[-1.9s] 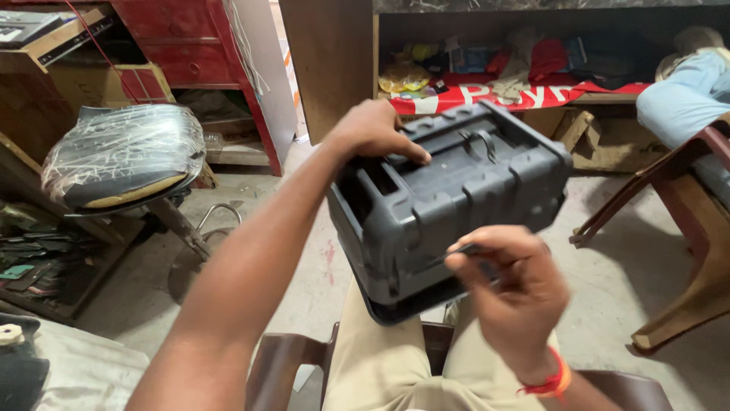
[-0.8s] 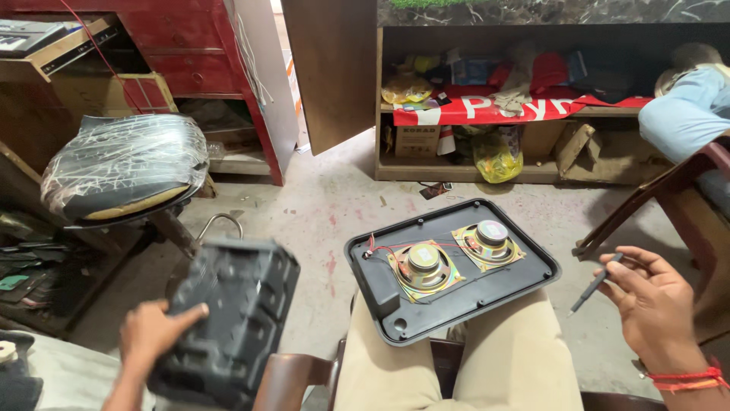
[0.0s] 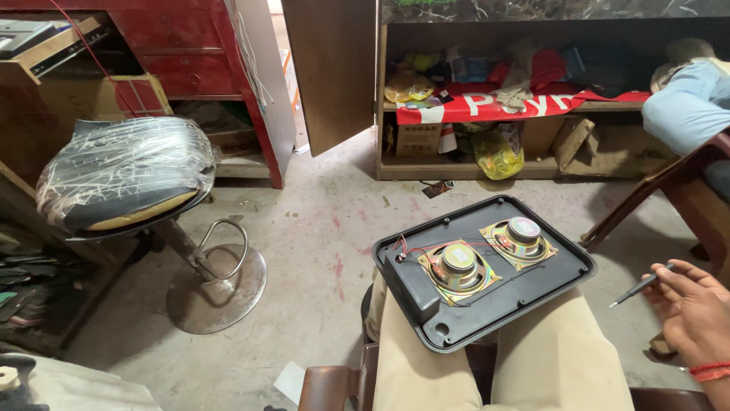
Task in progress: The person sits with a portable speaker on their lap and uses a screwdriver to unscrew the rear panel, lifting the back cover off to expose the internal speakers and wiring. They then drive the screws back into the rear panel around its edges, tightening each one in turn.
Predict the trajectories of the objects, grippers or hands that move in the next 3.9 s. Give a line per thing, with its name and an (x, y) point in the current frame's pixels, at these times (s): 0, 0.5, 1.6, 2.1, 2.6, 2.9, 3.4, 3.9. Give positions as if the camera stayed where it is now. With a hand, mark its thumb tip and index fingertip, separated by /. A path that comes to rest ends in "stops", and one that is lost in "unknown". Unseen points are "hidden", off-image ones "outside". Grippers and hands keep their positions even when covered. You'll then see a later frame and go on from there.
black speaker panel with two drivers: (484, 271) (484, 271) (484, 271) (484, 271) (484, 271) (484, 271) (513, 250) (543, 239)
thin black screwdriver: (640, 285) (672, 298) (678, 293) (646, 284) hidden hidden hidden (577, 301)
left hand: (267, 370)/(237, 379) (268, 373)/(241, 376) (266, 370)/(242, 364) (251, 347)/(226, 333) (264, 261)/(260, 254) (304, 242)/(318, 265) (327, 248)/(350, 251) (324, 232)/(364, 234)
right hand: (662, 265)/(673, 259) (696, 278)/(707, 271) (703, 276)/(714, 270) (660, 260)/(650, 247) (560, 232)/(556, 239) (539, 256)/(535, 269) (535, 257)/(532, 272) (553, 248)/(542, 263)

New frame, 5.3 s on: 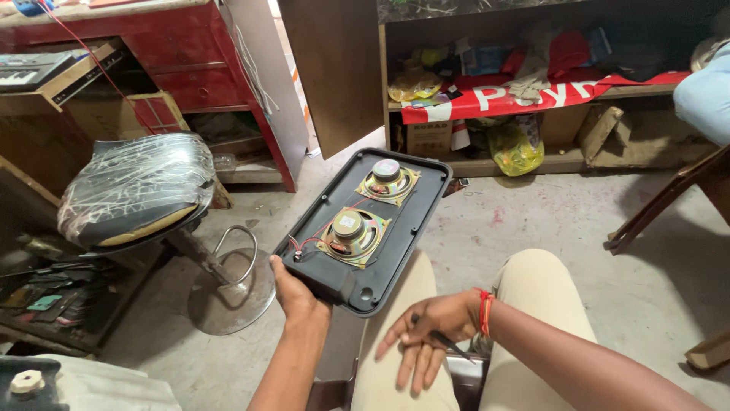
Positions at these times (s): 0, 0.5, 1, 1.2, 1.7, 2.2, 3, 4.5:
black speaker panel with two drivers: (365, 228) (379, 231) (459, 244) (468, 252) (475, 257) (482, 253) stops
thin black screwdriver: (439, 339) (506, 251) (593, 292) (597, 309) (595, 305) (599, 305) (605, 307) (607, 282)
left hand: (271, 256)/(300, 240) (286, 251)/(312, 239) (328, 233)/(373, 234) (339, 231)/(378, 232) (339, 229)/(378, 229) (338, 226)/(384, 228) (339, 225)/(384, 226) (335, 226)/(388, 236)
right hand: (405, 340)/(386, 352) (489, 196)/(474, 194) (566, 221)/(568, 250) (569, 244)/(572, 268) (568, 239)/(573, 268) (570, 240)/(575, 268) (573, 240)/(580, 270) (600, 240)/(589, 265)

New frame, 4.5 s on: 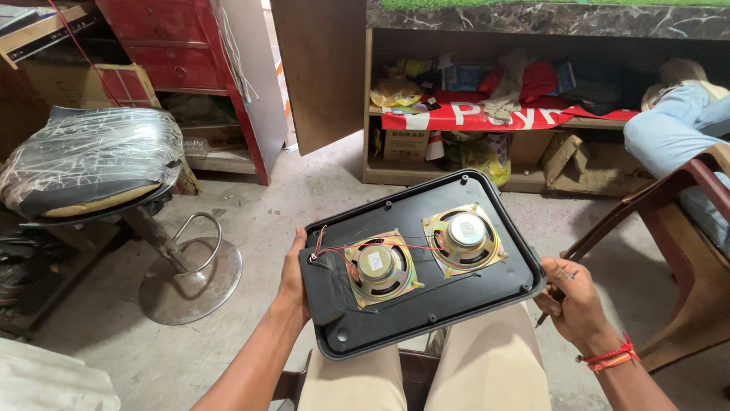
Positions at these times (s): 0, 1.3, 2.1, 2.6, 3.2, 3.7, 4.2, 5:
black speaker panel with two drivers: (421, 261) (415, 265) (420, 264) (424, 262) (424, 259) (418, 244) (425, 221) (427, 227)
thin black screwdriver: (552, 301) (550, 314) (553, 318) (556, 316) (555, 321) (547, 308) (551, 289) (554, 288)
left hand: (299, 226)/(352, 240) (299, 223)/(343, 228) (322, 234)/(347, 239) (327, 226)/(350, 232) (322, 222)/(353, 232) (307, 221)/(345, 222) (278, 213)/(326, 210) (281, 221)/(334, 229)
right hand: (549, 261)/(538, 284) (514, 283)/(514, 286) (513, 283)/(512, 290) (520, 277)/(527, 293) (522, 269)/(529, 292) (520, 267)/(519, 278) (524, 272)/(531, 254) (527, 271)/(539, 252)

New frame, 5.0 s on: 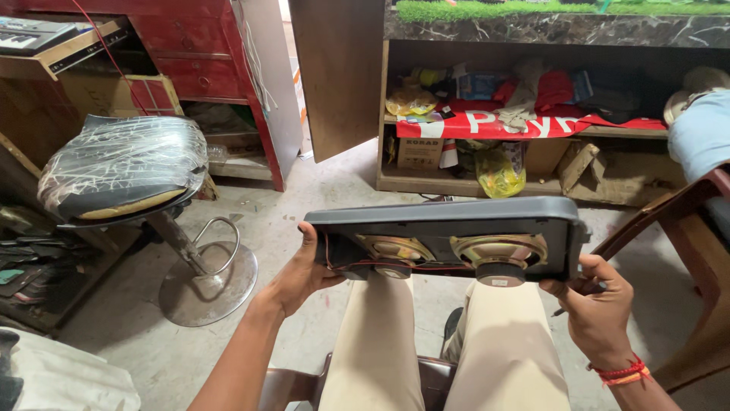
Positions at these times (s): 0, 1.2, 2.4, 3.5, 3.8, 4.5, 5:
black speaker panel with two drivers: (443, 236) (453, 243) (448, 309) (441, 307) stops
thin black screwdriver: (573, 300) (572, 303) (577, 285) (578, 366) (572, 360) stops
left hand: (298, 228)/(349, 236) (294, 216)/(357, 228) (354, 264)/(376, 277) (358, 268)/(375, 282) (359, 264)/(376, 277) stops
right hand: (544, 282)/(557, 263) (555, 264)/(563, 266) (543, 275)/(544, 264) (657, 325)/(647, 356) (626, 330)/(619, 358) (631, 337)/(623, 362) (615, 342)/(604, 366)

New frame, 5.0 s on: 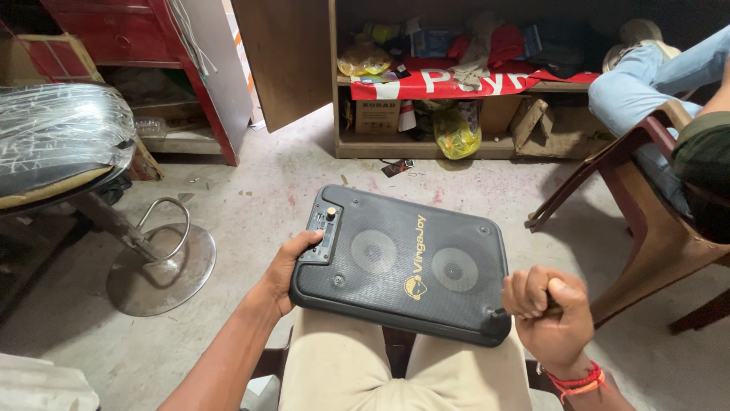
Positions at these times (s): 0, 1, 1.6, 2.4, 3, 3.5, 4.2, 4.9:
black speaker panel with two drivers: (401, 264) (400, 252) (398, 246) (400, 247) (401, 250) stops
thin black screwdriver: (519, 307) (493, 298) (489, 292) (494, 293) (498, 291) (504, 288) (508, 288) (513, 294)
left hand: (318, 232)/(337, 243) (320, 223)/(338, 234) (319, 219)/(336, 227) (322, 219)/(339, 231) (321, 222)/(338, 235) stops
right hand: (557, 284)/(547, 306) (524, 275)/(534, 299) (522, 257)/(512, 284) (530, 261)/(517, 284) (531, 259)/(519, 273) (514, 278)/(520, 271) (506, 283)/(524, 280) (526, 298)/(537, 283)

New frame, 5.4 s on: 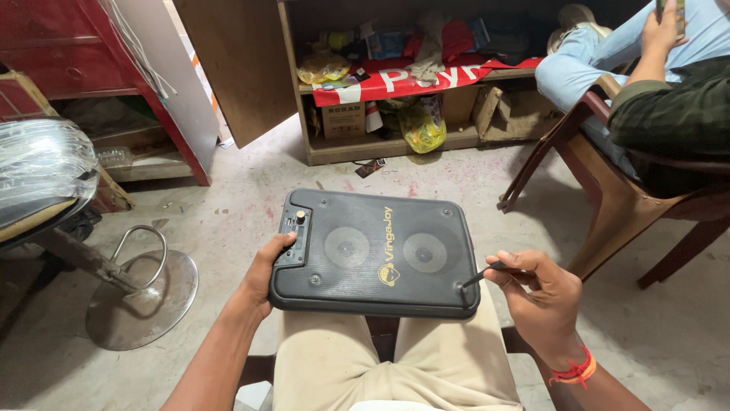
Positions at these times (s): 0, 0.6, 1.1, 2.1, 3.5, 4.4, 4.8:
right hand: (494, 269)/(499, 258) (495, 275)/(499, 260) (486, 271)/(494, 261) (494, 272)/(496, 243) (481, 271)/(490, 253) (489, 270)/(499, 249) (478, 272)/(494, 253)

